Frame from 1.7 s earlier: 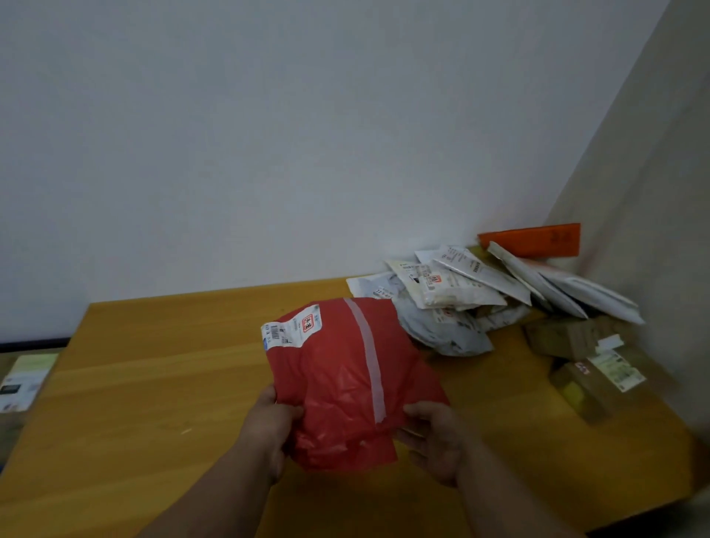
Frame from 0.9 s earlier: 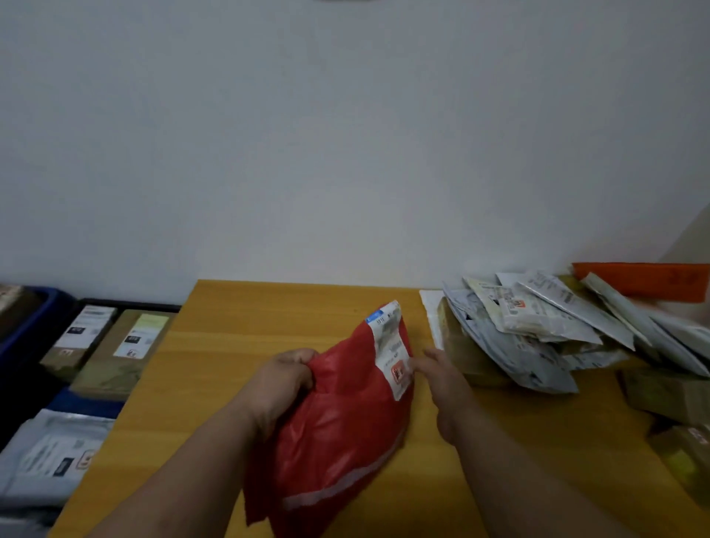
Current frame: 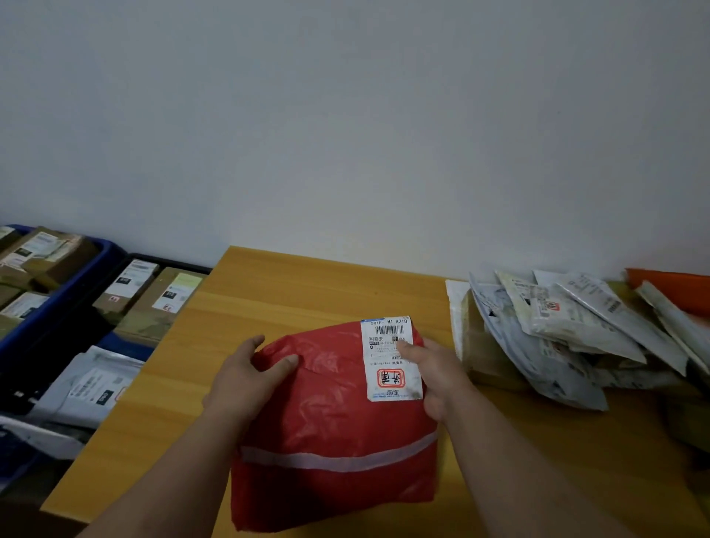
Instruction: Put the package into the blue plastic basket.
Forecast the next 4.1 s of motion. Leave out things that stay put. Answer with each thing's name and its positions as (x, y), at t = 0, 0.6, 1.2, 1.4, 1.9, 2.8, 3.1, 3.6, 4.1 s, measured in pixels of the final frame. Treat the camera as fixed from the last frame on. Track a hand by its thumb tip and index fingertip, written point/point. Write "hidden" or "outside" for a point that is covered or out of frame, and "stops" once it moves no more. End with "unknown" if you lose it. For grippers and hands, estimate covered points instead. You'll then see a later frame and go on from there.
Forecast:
red plastic mailer bag: (335, 422) (109, 456) outside outside outside outside outside outside outside
left hand: (302, 350)/(265, 332) (156, 370)/(168, 351) outside outside outside outside outside outside outside
right hand: (393, 347)/(391, 343) (184, 345)/(185, 354) (79, 329)/(153, 304) (40, 320)/(125, 321) outside outside outside outside outside

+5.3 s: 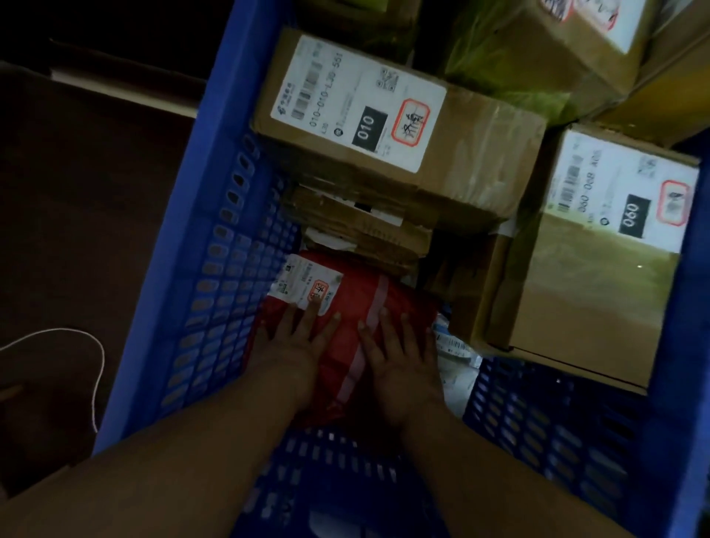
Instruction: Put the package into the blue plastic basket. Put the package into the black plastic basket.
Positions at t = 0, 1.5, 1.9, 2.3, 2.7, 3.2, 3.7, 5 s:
red plastic mailer bag: (342, 338) (354, 363) stops

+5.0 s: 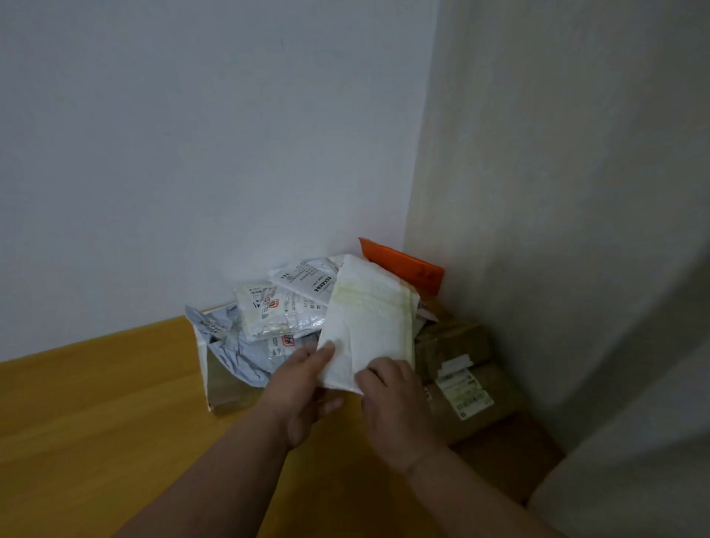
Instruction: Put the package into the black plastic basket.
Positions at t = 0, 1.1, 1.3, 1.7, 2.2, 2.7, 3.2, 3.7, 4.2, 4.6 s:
white padded mailer: (369, 322) (309, 342) (295, 345) (144, 385) (19, 469) (39, 465) outside outside outside outside
left hand: (331, 343)/(339, 349) (316, 408)/(265, 362) (319, 403)/(261, 359) (198, 422)/(192, 393) (28, 503)/(67, 466) (37, 537)/(44, 487) outside outside outside outside
right hand: (364, 397)/(356, 387) (328, 401)/(340, 370) (313, 410)/(326, 370) (178, 457)/(189, 405) (143, 450)/(182, 424) (162, 502)/(170, 472) (51, 532)/(111, 479) outside outside outside

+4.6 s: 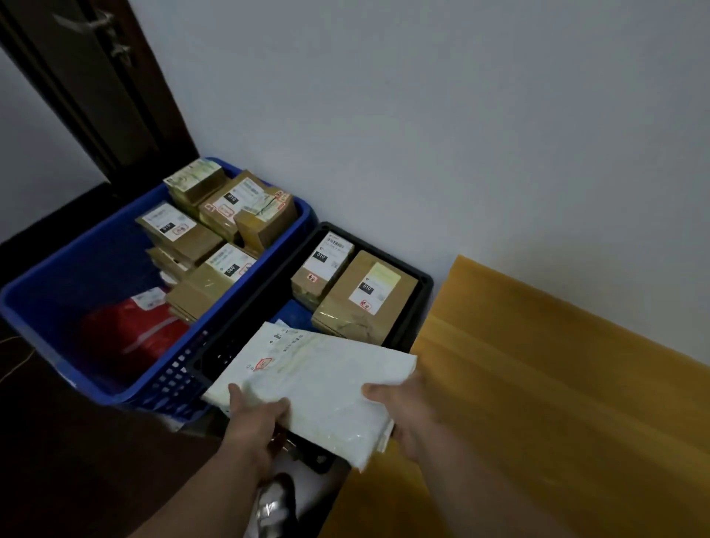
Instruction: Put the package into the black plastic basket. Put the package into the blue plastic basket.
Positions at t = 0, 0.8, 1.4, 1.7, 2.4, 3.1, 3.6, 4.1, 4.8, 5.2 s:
white padded mailer: (316, 386) (289, 397) (288, 404) (289, 395) (263, 346) stops
left hand: (293, 402)/(245, 377) (260, 377)/(249, 351) (265, 396)/(280, 368) (279, 382)/(281, 363) (473, 481)/(466, 422) outside outside outside outside outside
right hand: (358, 388)/(391, 370) (301, 395)/(317, 366) (295, 425)/(304, 383) (290, 413)/(305, 390) (522, 532)/(526, 497) outside outside outside outside outside

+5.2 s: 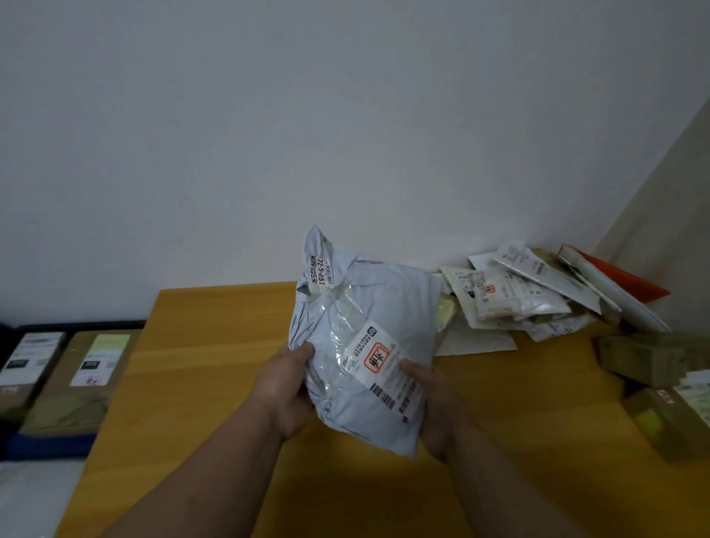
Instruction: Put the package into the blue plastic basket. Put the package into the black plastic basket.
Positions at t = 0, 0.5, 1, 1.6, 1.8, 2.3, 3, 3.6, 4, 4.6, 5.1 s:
grey plastic mailer bag: (364, 346) (329, 349) (268, 405) outside outside outside outside outside outside outside hidden
left hand: (316, 349)/(325, 342) (274, 359)/(289, 357) (209, 394)/(204, 393) outside outside outside outside outside outside outside outside
right hand: (394, 367)/(391, 365) (370, 380)/(367, 360) (323, 411)/(322, 392) (13, 462)/(44, 445) outside outside outside outside outside outside outside

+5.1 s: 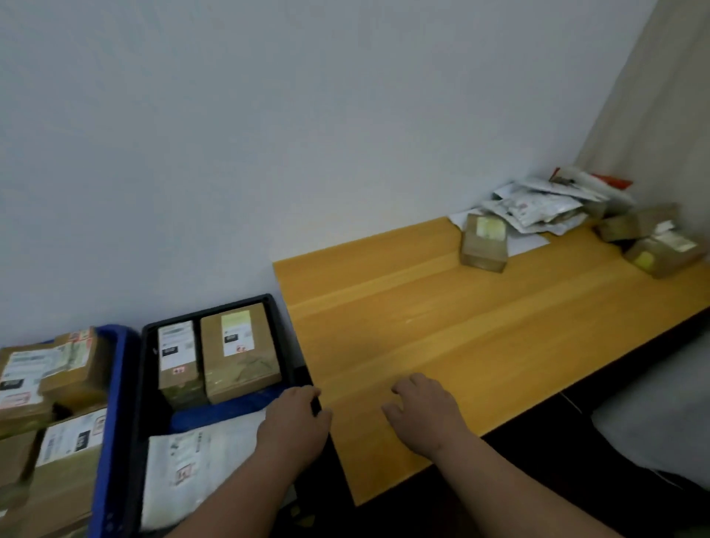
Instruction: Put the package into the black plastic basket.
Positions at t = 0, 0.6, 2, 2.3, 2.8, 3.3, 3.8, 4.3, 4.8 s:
flat brown cardboard box: (485, 242) (485, 242) (457, 242) (424, 243) (412, 252) (434, 272) (441, 284) (378, 280) (285, 305)
left hand: (329, 401)/(318, 383) (431, 310)/(420, 301) (486, 237)/(453, 268) (451, 240)/(446, 253) (422, 261)/(414, 265) (431, 269)/(421, 275) (437, 287)/(391, 274) (342, 311)/(339, 313) (277, 358)/(265, 346)
right hand: (383, 398)/(390, 386) (490, 307)/(493, 304) (476, 254)/(475, 243) (452, 264)/(449, 245) (442, 259)/(434, 252) (469, 270)/(456, 251) (490, 250)/(475, 256) (421, 261)/(411, 258) (320, 305)/(325, 294)

